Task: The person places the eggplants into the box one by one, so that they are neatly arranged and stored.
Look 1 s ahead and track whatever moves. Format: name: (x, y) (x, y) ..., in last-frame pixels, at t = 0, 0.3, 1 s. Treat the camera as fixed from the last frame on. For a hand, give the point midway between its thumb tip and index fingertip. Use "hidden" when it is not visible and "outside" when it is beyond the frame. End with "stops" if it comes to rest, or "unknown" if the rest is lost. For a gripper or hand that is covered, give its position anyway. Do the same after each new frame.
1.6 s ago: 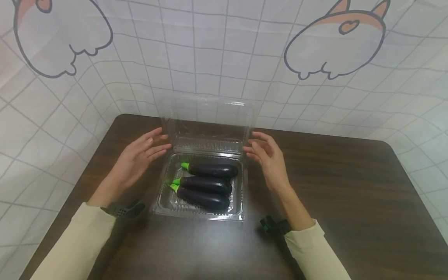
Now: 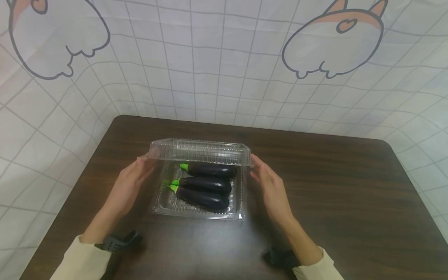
clear plastic box's hinged lid: (200, 151) (201, 158) (202, 168)
left hand: (152, 155) (151, 159) (152, 166)
right hand: (254, 160) (254, 164) (250, 173)

